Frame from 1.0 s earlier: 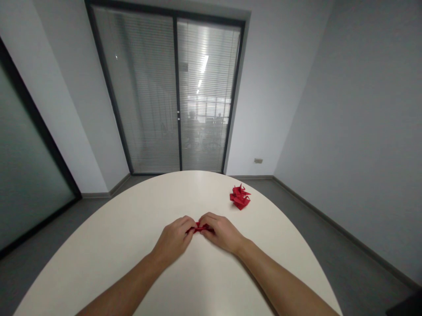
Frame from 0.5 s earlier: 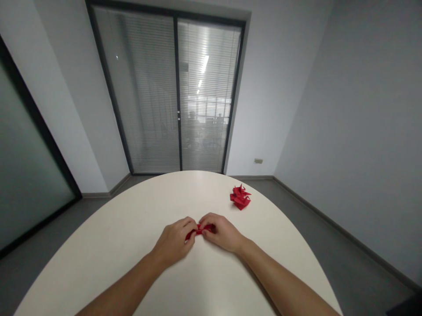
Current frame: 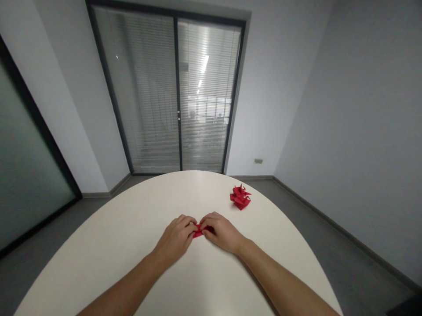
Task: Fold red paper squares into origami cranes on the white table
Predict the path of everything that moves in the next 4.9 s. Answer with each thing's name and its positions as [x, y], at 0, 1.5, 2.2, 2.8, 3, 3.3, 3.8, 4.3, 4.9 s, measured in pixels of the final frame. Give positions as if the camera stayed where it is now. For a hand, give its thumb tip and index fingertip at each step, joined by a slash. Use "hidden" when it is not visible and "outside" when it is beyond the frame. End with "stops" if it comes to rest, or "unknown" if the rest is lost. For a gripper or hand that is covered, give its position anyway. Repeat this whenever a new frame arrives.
red origami paper crane: [198, 231] [201, 222] [199, 230] [198, 232] [199, 232] [198, 235] stops
left hand: [194, 232]/[199, 232] [195, 243]/[203, 223] [194, 237]/[197, 241] [193, 242]/[203, 232] [192, 241]/[202, 233] [191, 241]/[200, 235] [193, 232]/[197, 229] [193, 228]/[197, 218] [192, 229]/[197, 214]
right hand: [205, 231]/[200, 232] [201, 233]/[207, 213] [204, 234]/[198, 218] [200, 243]/[197, 228] [199, 243]/[197, 229] [201, 234]/[198, 232] [206, 234]/[205, 234] [201, 230]/[199, 232] [201, 227]/[204, 230]

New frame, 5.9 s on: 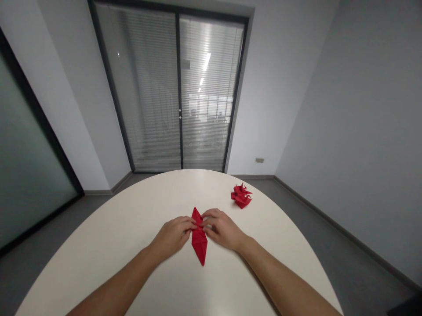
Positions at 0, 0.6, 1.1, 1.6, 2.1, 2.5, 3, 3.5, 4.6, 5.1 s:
red origami paper crane: [199, 235] [200, 231] [197, 218] [201, 219] [202, 228] [202, 229] [204, 230] [204, 228] [201, 215] [200, 218]
left hand: [189, 230]/[199, 230] [189, 229]/[199, 225] [191, 221]/[197, 219] [198, 218]/[199, 215] [197, 218]/[199, 217] [197, 220]/[198, 219] [200, 223]/[201, 219] [201, 223]/[200, 219] [199, 221]/[195, 220] [198, 220]/[194, 221]
right hand: [205, 229]/[199, 228] [204, 224]/[201, 226] [207, 222]/[199, 219] [202, 216]/[199, 217] [205, 217]/[199, 215] [202, 219]/[199, 214] [202, 221]/[199, 216] [201, 222]/[197, 221] [203, 221]/[203, 215] [202, 221]/[202, 220]

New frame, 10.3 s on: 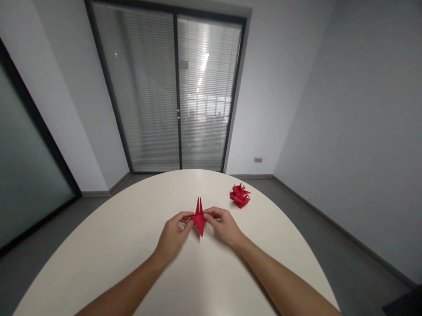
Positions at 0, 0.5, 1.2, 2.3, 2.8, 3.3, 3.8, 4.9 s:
right hand: [203, 215]/[200, 216] [202, 218]/[201, 213] [209, 210]/[208, 207] [205, 213]/[205, 210] [206, 212]/[204, 213] [205, 213]/[203, 213] [206, 215]/[206, 217] [206, 212]/[205, 212]

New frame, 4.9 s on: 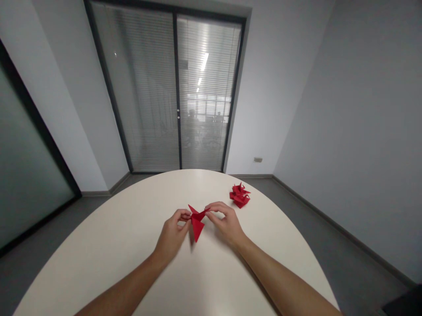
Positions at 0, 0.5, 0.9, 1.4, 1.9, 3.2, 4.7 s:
right hand: [206, 212]/[205, 212] [209, 209]/[207, 208] [208, 210]/[206, 209] [205, 214]/[204, 213] [205, 211]/[209, 208] [205, 213]/[205, 206] [194, 228]/[194, 221]

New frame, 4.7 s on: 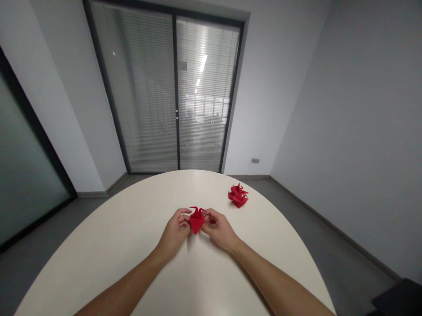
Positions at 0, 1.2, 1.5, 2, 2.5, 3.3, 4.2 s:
red origami paper crane: [196, 220] [245, 220] [243, 215] [243, 215] [246, 214] [246, 214] [236, 216]
left hand: [194, 224]/[192, 213] [186, 240]/[186, 228] [186, 238]/[186, 227] [186, 236]/[187, 226] [177, 236]/[181, 219] [192, 229]/[192, 213] [187, 226]/[190, 214]
right hand: [198, 225]/[198, 218] [251, 225]/[254, 225] [247, 222]/[251, 225] [249, 224]/[253, 219] [209, 231]/[207, 214] [197, 228]/[197, 211] [245, 208]/[248, 198]

